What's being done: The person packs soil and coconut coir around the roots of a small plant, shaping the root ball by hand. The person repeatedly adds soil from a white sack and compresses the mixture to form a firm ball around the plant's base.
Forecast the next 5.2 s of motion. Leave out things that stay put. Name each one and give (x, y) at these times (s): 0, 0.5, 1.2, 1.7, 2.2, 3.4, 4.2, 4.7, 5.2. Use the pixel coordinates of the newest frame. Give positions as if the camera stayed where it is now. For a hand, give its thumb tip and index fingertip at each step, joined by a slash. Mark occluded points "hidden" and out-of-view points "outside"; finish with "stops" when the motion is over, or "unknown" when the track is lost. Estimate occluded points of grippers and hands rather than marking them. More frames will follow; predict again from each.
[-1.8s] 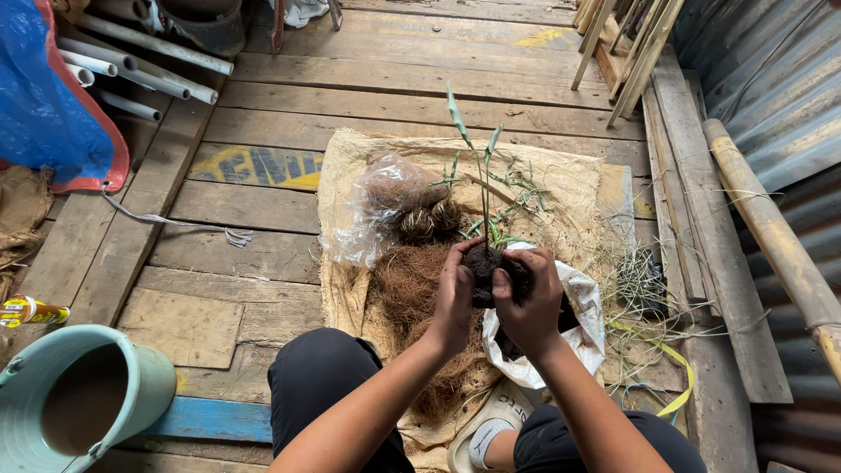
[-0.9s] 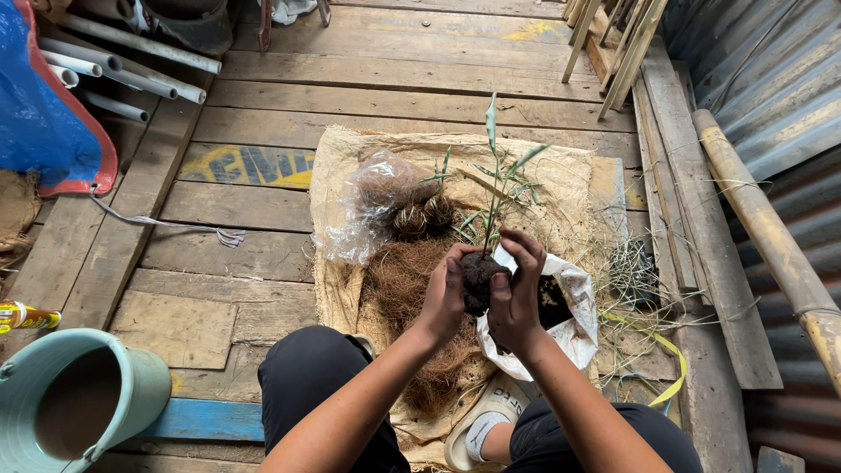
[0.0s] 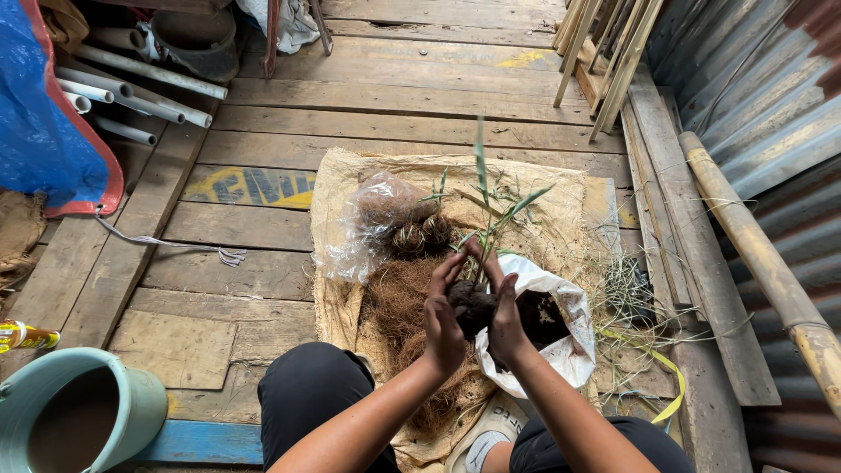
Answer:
small plant with dark soil root ball: (472, 305) (465, 302) (470, 289) (475, 289) (456, 293) (495, 306) (478, 279) (471, 273) (467, 282)
left hand: (437, 302)/(462, 258) (417, 277)/(439, 246) (440, 282)/(479, 257) (453, 271)/(477, 275) (470, 288)/(475, 283) (514, 296)/(511, 287) (496, 274)/(490, 261) (474, 259)/(477, 253) (475, 274)/(473, 262)
right hand: (510, 277)/(473, 244) (503, 286)/(466, 278) (502, 283)/(488, 245) (499, 284)/(482, 241) (477, 295)/(463, 259) (520, 299)/(503, 261) (510, 279)/(496, 241) (492, 276)/(485, 239) (490, 280)/(480, 242)

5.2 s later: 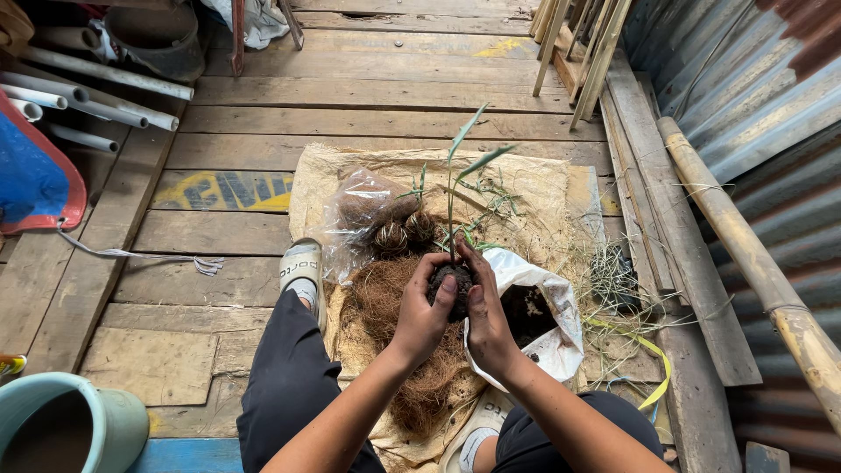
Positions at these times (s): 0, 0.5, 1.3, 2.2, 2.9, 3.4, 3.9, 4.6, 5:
small plant with dark soil root ball: (451, 288) (448, 299) (446, 291) (434, 288) (440, 291) (451, 299) (424, 305) (449, 309) (442, 315)
left hand: (458, 280)/(456, 266) (424, 281)/(453, 278) (433, 277)/(446, 267) (445, 301)/(440, 269) (448, 295)/(448, 271) (435, 269)/(465, 278) (384, 260)/(439, 276) (416, 304)/(440, 268) (426, 305)/(428, 260)
right hand: (473, 287)/(462, 246) (470, 296)/(452, 252) (474, 281)/(472, 238) (440, 312)/(448, 248) (489, 302)/(473, 233) (460, 312)/(459, 253) (425, 331)/(428, 278) (481, 285)/(454, 255) (451, 299)/(438, 296)

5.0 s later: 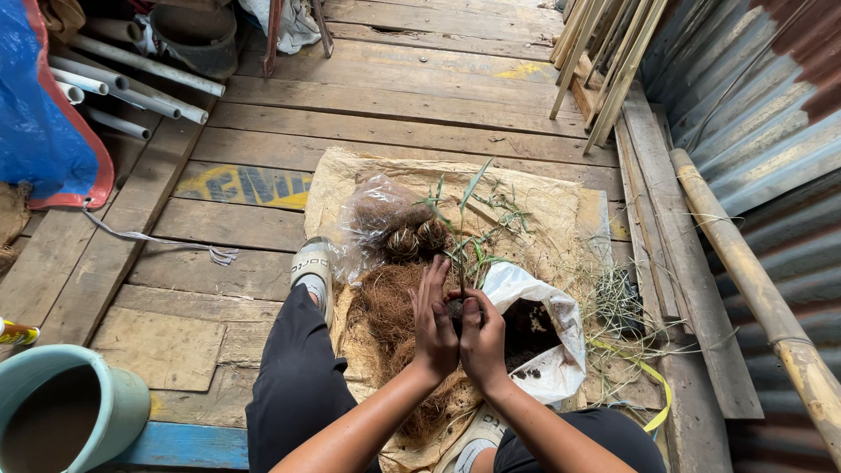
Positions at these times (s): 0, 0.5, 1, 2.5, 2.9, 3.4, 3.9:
small plant with dark soil root ball: (456, 315) (474, 311) (489, 303) (504, 316) (498, 321) (494, 322) (486, 320)
left hand: (442, 303)/(445, 262) (451, 310)/(450, 248) (428, 293)/(453, 249) (489, 308)/(486, 294) (483, 304)/(485, 297) (486, 309)/(485, 299) (479, 305)/(479, 300)
right hand: (467, 300)/(452, 298) (478, 295)/(466, 292) (473, 296)/(475, 289) (527, 307)/(519, 258) (524, 307)/(520, 263) (514, 302)/(510, 266) (504, 300)/(498, 269)

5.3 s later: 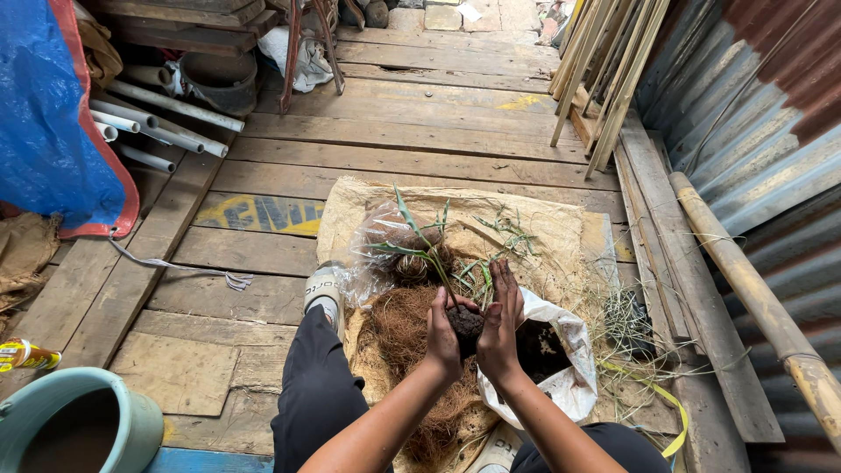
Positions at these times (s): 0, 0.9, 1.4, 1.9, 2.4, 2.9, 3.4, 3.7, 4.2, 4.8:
left hand: (438, 289)/(467, 306) (448, 292)/(474, 304) (438, 284)/(463, 299) (434, 275)/(460, 290) (437, 277)/(459, 297) (456, 282)/(473, 309) (473, 298)/(482, 320) (477, 302)/(483, 324) (432, 275)/(464, 285) (438, 278)/(467, 298)
right hand: (496, 304)/(495, 265) (487, 303)/(495, 266) (482, 303)/(477, 283) (461, 332)/(457, 311) (460, 338)/(458, 308) (468, 343)/(490, 276) (479, 351)/(494, 274) (478, 337)/(498, 271) (470, 328)/(473, 296) (457, 355)/(488, 280)

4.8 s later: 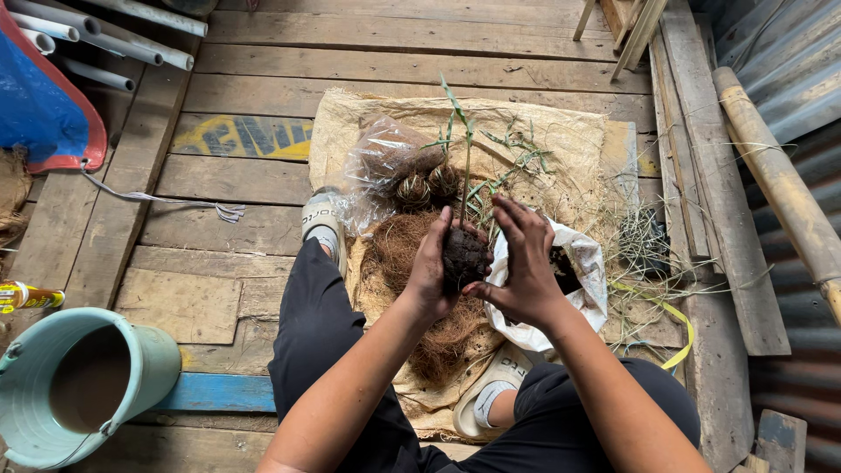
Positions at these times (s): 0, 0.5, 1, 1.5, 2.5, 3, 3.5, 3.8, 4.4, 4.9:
small plant with dark soil root ball: (464, 258) (464, 259) (471, 270) (470, 263) (471, 261) (472, 265) (472, 247) (471, 247) (509, 243) (510, 256)
left hand: (440, 209)/(474, 231) (434, 208)/(470, 230) (464, 221)/(483, 247) (458, 218)/(476, 242) (459, 216)/(481, 242) (470, 229)/(481, 253) (442, 227)/(463, 209) (436, 221)/(463, 205) (461, 252)/(483, 200) (472, 229)/(472, 196)
right hand: (463, 295)/(499, 211) (471, 297)/(501, 196) (478, 293)/(508, 197) (468, 293)/(495, 202) (481, 281)/(498, 205) (474, 286)/(491, 205) (496, 240)/(485, 226) (496, 241)/(486, 226) (498, 243)/(508, 216) (544, 237)/(505, 227)

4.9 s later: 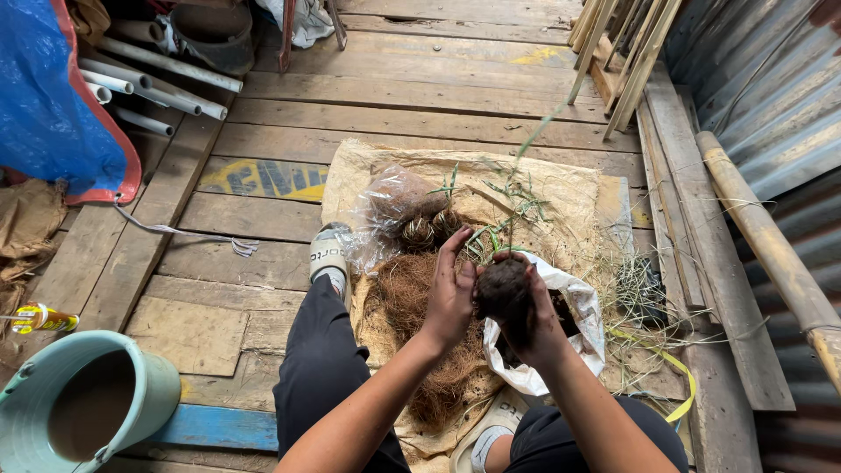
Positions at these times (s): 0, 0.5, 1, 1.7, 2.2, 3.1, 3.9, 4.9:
small plant with dark soil root ball: (503, 289) (494, 294) (497, 296) (498, 293) (515, 291) (511, 300) (507, 301) (471, 299)
left hand: (468, 262)/(470, 234) (478, 267)/(466, 235) (479, 270)/(471, 240) (477, 275)/(483, 257) (508, 318)/(501, 267) (500, 300)/(501, 279) (487, 293)/(488, 268) (422, 272)/(472, 244)
right hand: (533, 272)/(499, 263) (496, 281)/(488, 273) (506, 280)/(494, 272) (518, 281)/(502, 270) (541, 271)/(520, 261) (532, 275)/(511, 264) (517, 280)/(502, 275) (494, 285)/(493, 259)

